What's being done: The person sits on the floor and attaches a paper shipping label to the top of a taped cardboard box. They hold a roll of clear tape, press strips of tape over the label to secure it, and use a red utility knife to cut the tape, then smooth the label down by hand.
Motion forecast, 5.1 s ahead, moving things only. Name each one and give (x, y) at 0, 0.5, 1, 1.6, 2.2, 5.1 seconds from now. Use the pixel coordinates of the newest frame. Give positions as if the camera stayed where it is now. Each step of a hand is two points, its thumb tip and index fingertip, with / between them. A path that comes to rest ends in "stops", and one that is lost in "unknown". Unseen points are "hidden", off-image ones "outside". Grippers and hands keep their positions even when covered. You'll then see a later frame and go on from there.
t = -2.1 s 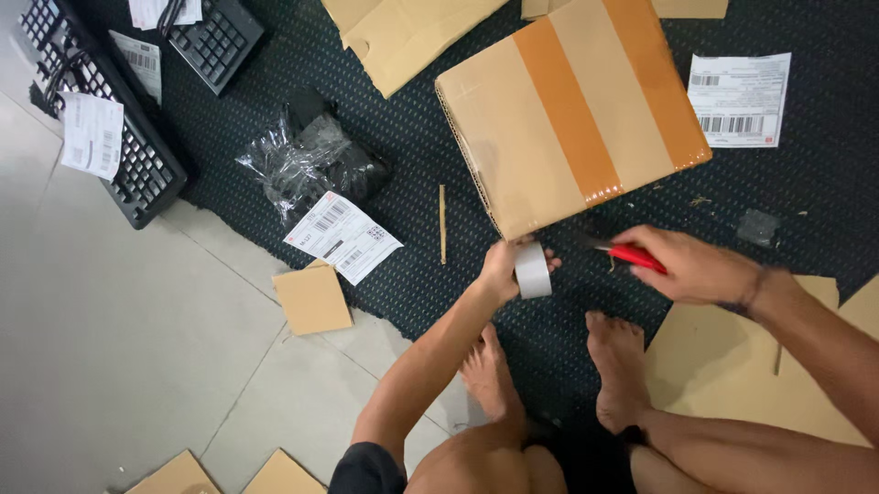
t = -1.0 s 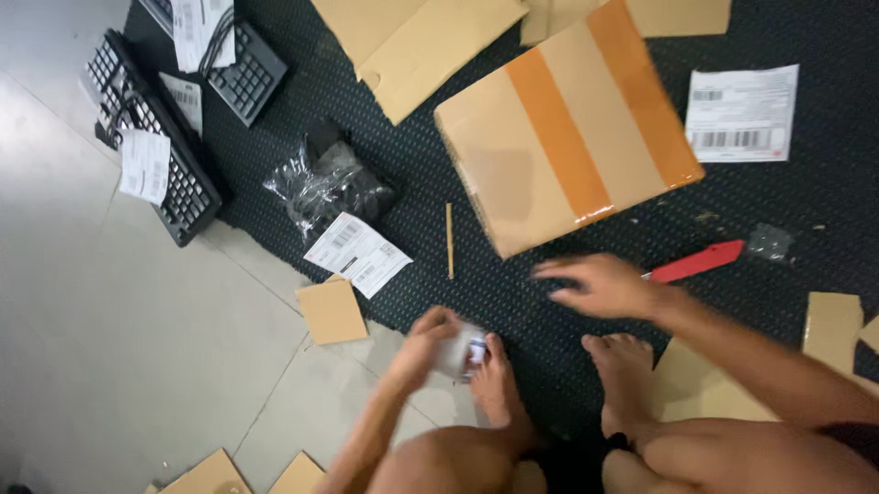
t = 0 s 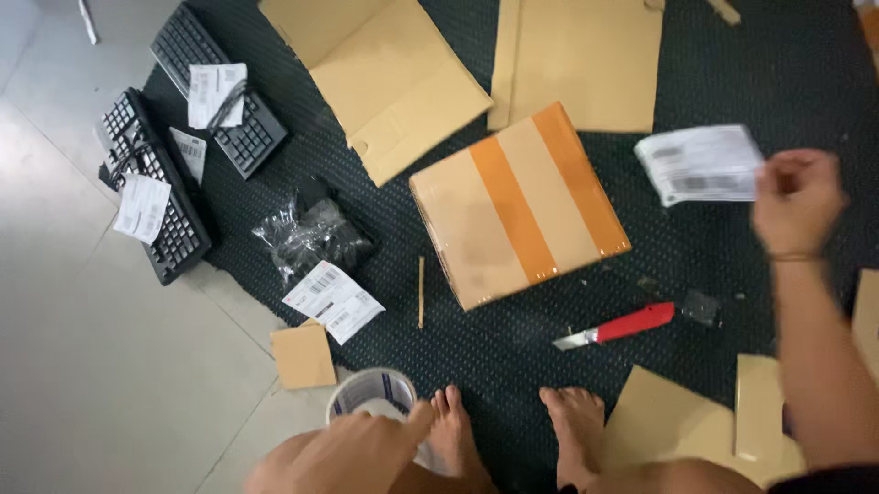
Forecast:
white paper shipping label: (703, 165) (550, 251) (512, 191) (518, 192) (511, 202) (682, 236)
roll of clear tape: (371, 405) (408, 415) (412, 417) (407, 416) (404, 426) hidden
left hand: (396, 441)/(413, 421) (453, 446)/(458, 431) (446, 436)/(447, 416) (435, 438)/(449, 399) (436, 442)/(446, 398) unknown
right hand: (759, 166)/(773, 160) (527, 214)/(507, 224) (517, 234)/(512, 187) (507, 240)/(502, 174) (510, 252)/(489, 192) (629, 268)/(647, 234)

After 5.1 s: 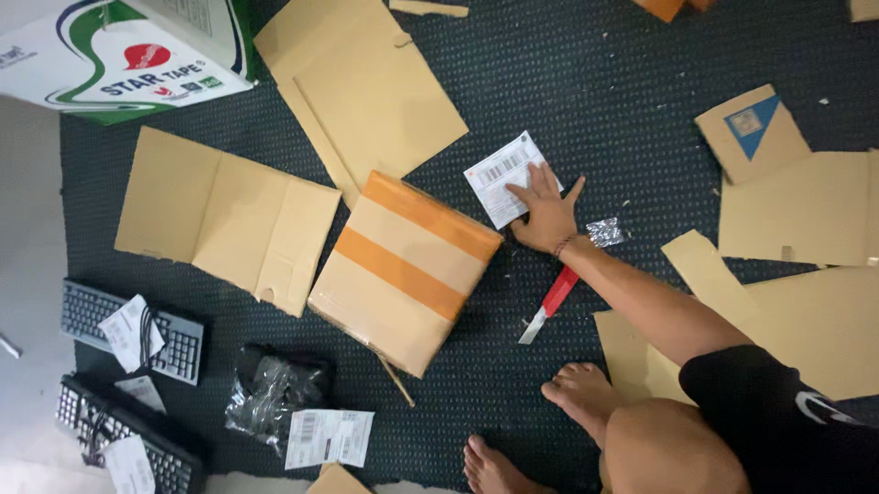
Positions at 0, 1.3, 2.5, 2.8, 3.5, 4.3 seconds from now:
white paper shipping label: (511, 178) (503, 173) (386, 250) (387, 251) (387, 246) (381, 245)
right hand: (517, 225)/(508, 187) (531, 168)/(548, 152) (427, 226)/(424, 202) (429, 224)/(424, 205) (426, 218)/(420, 200) (420, 217)/(417, 200)

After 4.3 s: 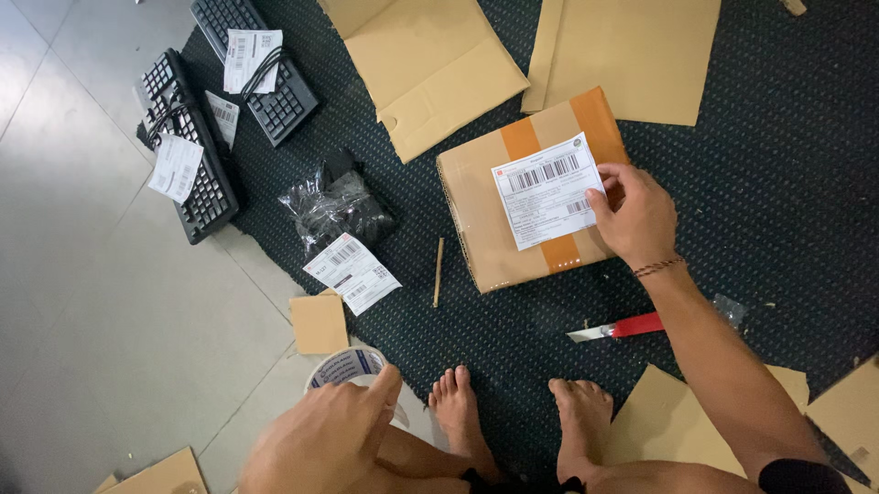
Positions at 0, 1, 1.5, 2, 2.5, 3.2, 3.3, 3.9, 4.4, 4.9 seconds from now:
cardboard box with orange tape stripes: (538, 189) (538, 189) (538, 189) (538, 189) (559, 196) (564, 199) (564, 199) (574, 209) stops
white paper shipping label: (551, 191) (550, 191) (574, 203) stops
roll of clear tape: (349, 379) (353, 382) (357, 397) (363, 400) (375, 400) (472, 348) (505, 316) (603, 279) (593, 263) (596, 264)
left hand: (389, 427)/(371, 407) (395, 423)/(378, 416) (394, 449)/(384, 419) (396, 448)/(389, 428) (410, 454)/(404, 424) (473, 361)/(468, 339) (512, 305)/(508, 291) (612, 297)/(584, 225) (611, 279)/(625, 264) (615, 280)/(627, 267)
right hand: (589, 192)/(600, 175) (587, 196)/(601, 175) (680, 164)/(691, 154) (660, 220)/(663, 201) (650, 193)/(639, 166) (636, 173)/(630, 142) (635, 177)/(631, 147) (582, 187)/(591, 168) (555, 118)/(561, 116) (556, 124)/(561, 121)

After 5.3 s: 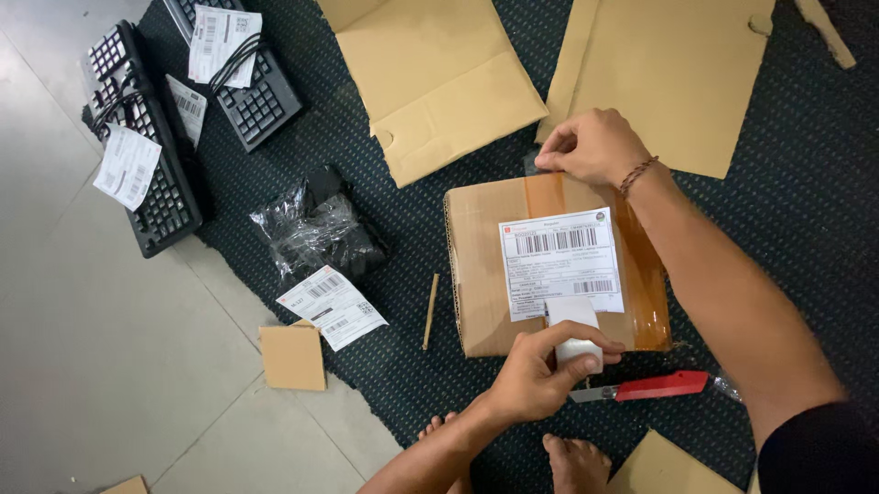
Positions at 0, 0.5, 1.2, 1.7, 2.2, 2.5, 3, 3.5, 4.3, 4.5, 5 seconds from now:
roll of clear tape: (574, 335) (573, 335) (565, 320) (567, 327) (569, 389) (567, 386) (561, 378) (554, 372) (537, 343) (533, 336) (535, 372)
left hand: (594, 360)/(607, 345) (592, 357)/(602, 338) (553, 386)/(527, 290) (528, 353)/(542, 271) (530, 354)/(545, 273) (534, 350)/(530, 268) (526, 347)/(523, 265) (560, 367)/(544, 274) (548, 356)/(542, 320) (540, 355)/(514, 340) (539, 350)/(539, 338)
right hand: (543, 166)/(548, 157) (524, 154)/(525, 154) (565, 316)/(584, 314) (570, 325)/(553, 309) (572, 369)/(556, 371) (569, 374)/(554, 374) (561, 370)/(546, 366) (555, 351)/(543, 346) (523, 348)/(518, 321) (537, 323)/(526, 305) (525, 337)/(526, 304)

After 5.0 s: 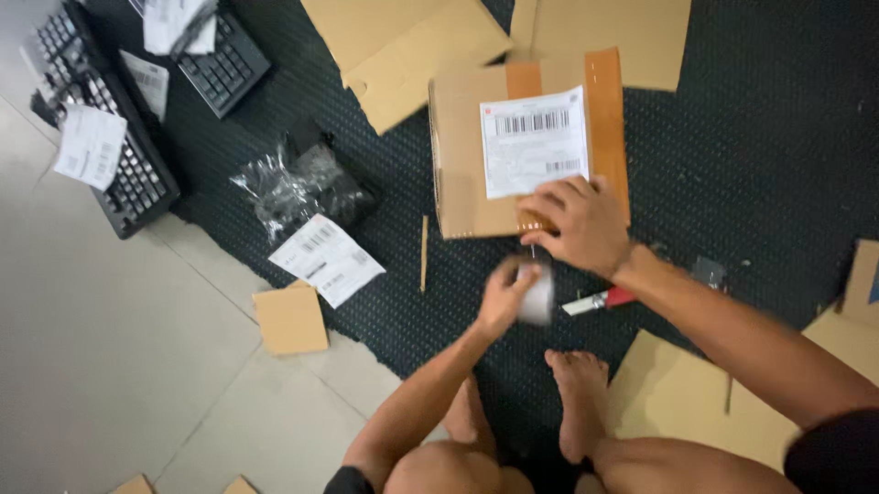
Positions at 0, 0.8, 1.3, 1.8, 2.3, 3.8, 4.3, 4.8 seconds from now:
roll of clear tape: (534, 294) (527, 272) (529, 280) (526, 298) (511, 336) (513, 246) (517, 236) (520, 251)
red utility knife: (613, 296) (624, 301) (579, 247) (581, 242) (645, 232) stops
left hand: (536, 271)/(533, 263) (536, 235)/(542, 237) (525, 261)/(524, 250) (524, 271)/(525, 264) (542, 334)/(543, 335) (532, 273)/(546, 234) (538, 263)/(547, 233) (533, 296)/(511, 231)
right hand: (524, 244)/(522, 209) (637, 314)/(636, 289) (609, 268)/(606, 250) (603, 258)/(620, 252) (567, 297)/(552, 271) (507, 59)/(520, 65) (509, 82)/(537, 74) (515, 72)/(513, 80)

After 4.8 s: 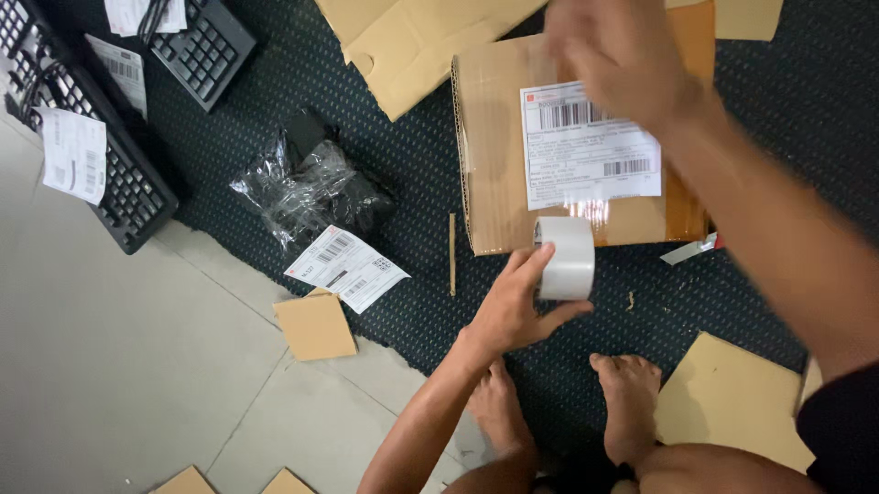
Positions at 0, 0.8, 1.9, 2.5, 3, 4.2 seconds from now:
cardboard box with orange tape stripes: (582, 134) (593, 154) (590, 162) stops
roll of clear tape: (563, 258) (578, 263) (564, 284) (569, 275) (566, 297) (580, 285)
red utility knife: (702, 246) (702, 246) (702, 246) (702, 246) (702, 246) (646, 259)
left hand: (579, 311)/(552, 235) (523, 150)/(473, 102) (571, 197)/(558, 139) (577, 300)/(547, 265) (569, 271)/(575, 262) (580, 268)/(577, 249)
right hand: (561, 30)/(558, 41) (577, 270)/(567, 256) (564, 274)/(553, 268) (585, 291)/(598, 282) (554, 254)/(561, 235) (686, 277)/(694, 268)

